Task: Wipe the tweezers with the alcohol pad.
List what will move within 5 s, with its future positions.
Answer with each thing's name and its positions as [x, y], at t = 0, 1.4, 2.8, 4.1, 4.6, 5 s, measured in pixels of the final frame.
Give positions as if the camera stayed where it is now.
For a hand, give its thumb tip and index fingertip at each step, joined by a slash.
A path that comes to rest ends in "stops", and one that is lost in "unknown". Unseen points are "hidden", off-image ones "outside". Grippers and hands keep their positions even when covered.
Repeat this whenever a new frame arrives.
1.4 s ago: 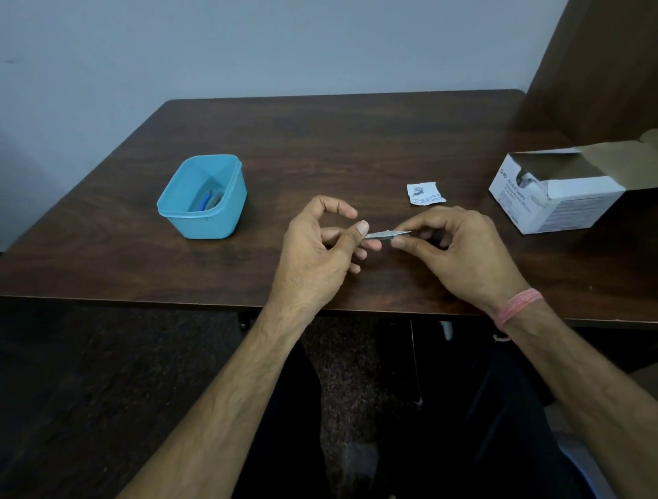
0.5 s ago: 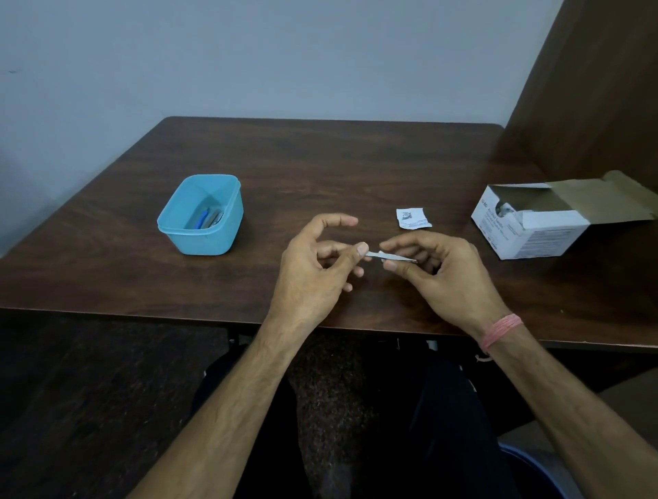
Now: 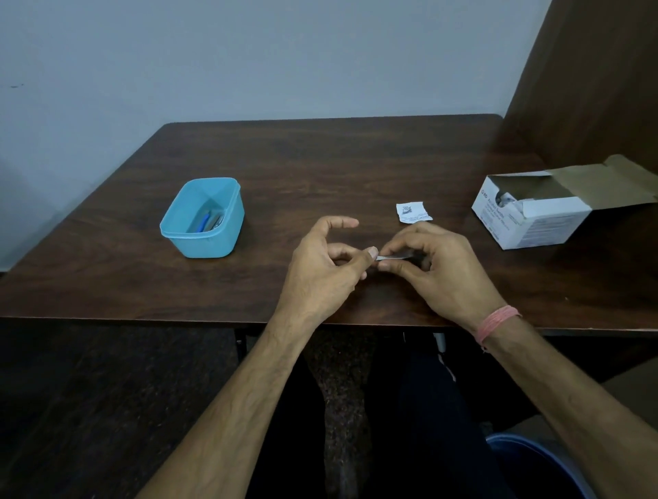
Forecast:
metal tweezers: [388, 258] [372, 233] [369, 241] stops
small white alcohol pad: hidden [431, 212] [378, 230] [374, 225] [378, 224] [370, 231]
left hand: [375, 247]/[358, 224] [354, 225]/[364, 248] [358, 249]/[372, 254] [354, 247]/[366, 253] stops
right hand: [381, 266]/[384, 258] [437, 219]/[435, 213] [395, 234]/[380, 225] [389, 228]/[380, 219] [388, 231]/[383, 219] [384, 239]/[377, 227]

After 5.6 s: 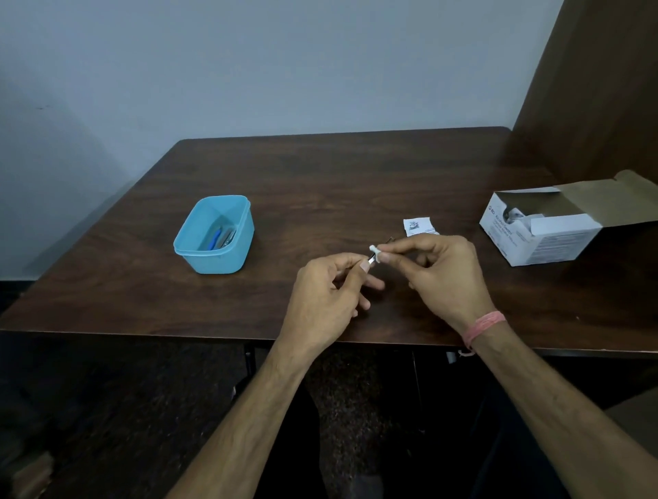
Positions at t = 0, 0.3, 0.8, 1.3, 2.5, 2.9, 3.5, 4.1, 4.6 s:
metal tweezers: [371, 261] [371, 262] [373, 262] [378, 253] [374, 252] [380, 252] [375, 265] [385, 255] [385, 255]
small white alcohol pad: [374, 250] [375, 250] [378, 249] [373, 258] [368, 261] [375, 258] [389, 241] [399, 232] [392, 241]
left hand: [363, 260]/[378, 261] [360, 264]/[378, 263] [360, 270]/[380, 261] [361, 265]/[380, 258] [357, 270]/[378, 260] [364, 271]/[387, 262] [366, 279]/[389, 272] [369, 263]/[380, 268] [368, 264]/[380, 269]
right hand: [381, 256]/[380, 248] [380, 257]/[383, 253] [386, 254]/[391, 253] [376, 264]/[385, 262] [369, 270]/[379, 271] [375, 262]/[387, 267] [388, 248]/[400, 253] [403, 242]/[414, 236] [396, 251]/[398, 229]

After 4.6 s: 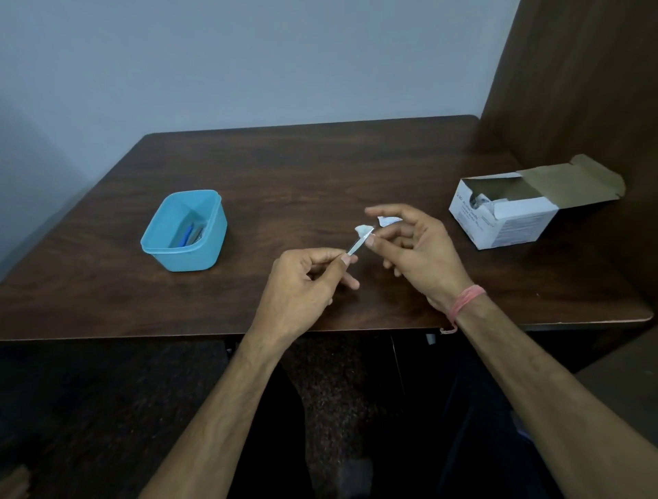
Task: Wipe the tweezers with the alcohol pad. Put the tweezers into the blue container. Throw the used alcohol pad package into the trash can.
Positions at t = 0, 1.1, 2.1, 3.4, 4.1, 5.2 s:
metal tweezers: [357, 245] [354, 250] [355, 246] [197, 227] stops
small white alcohol pad: [364, 230] [357, 244] [371, 233] [330, 243] [345, 234] [429, 227]
left hand: [341, 254]/[353, 259] [337, 252]/[354, 268] [332, 253]/[350, 266] [175, 225]/[184, 221] [332, 242]/[328, 232] [399, 224]/[388, 194]
right hand: [368, 240]/[370, 219] [363, 250]/[364, 242] [374, 240]/[375, 233] [329, 250]/[331, 236] [352, 247]/[357, 239] [430, 227]/[431, 227]

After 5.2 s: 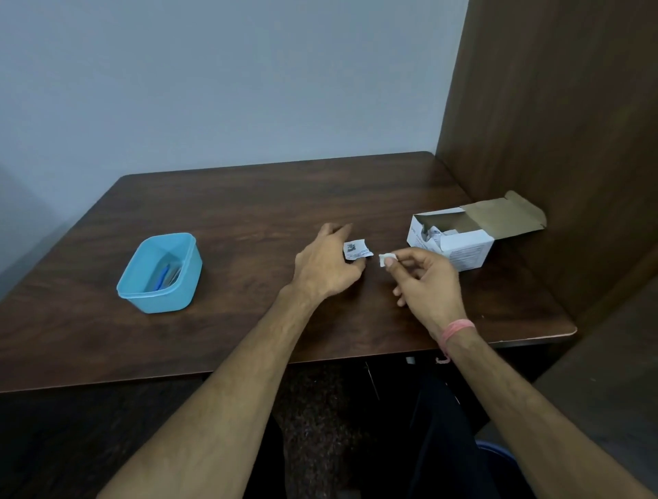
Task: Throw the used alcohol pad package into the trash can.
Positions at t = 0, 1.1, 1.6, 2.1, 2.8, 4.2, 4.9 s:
small white alcohol pad: [388, 259] [377, 263] [373, 270] [377, 264] hidden hidden hidden
torn white alcohol pad package: [357, 249] [361, 271] [358, 272] [364, 275] [365, 279] [364, 273] [362, 279]
left hand: [363, 257]/[352, 229] [364, 284]/[366, 263] [365, 279]/[362, 266] [356, 270]/[363, 263] [359, 272]/[361, 258] [362, 273]/[361, 265] [367, 272]/[364, 272]
right hand: [388, 259]/[389, 259] [377, 266]/[381, 265] [372, 275]/[370, 271] [378, 268]/[377, 269] [372, 277]/[375, 275] [375, 275]/[374, 272] [369, 277]/[372, 275]

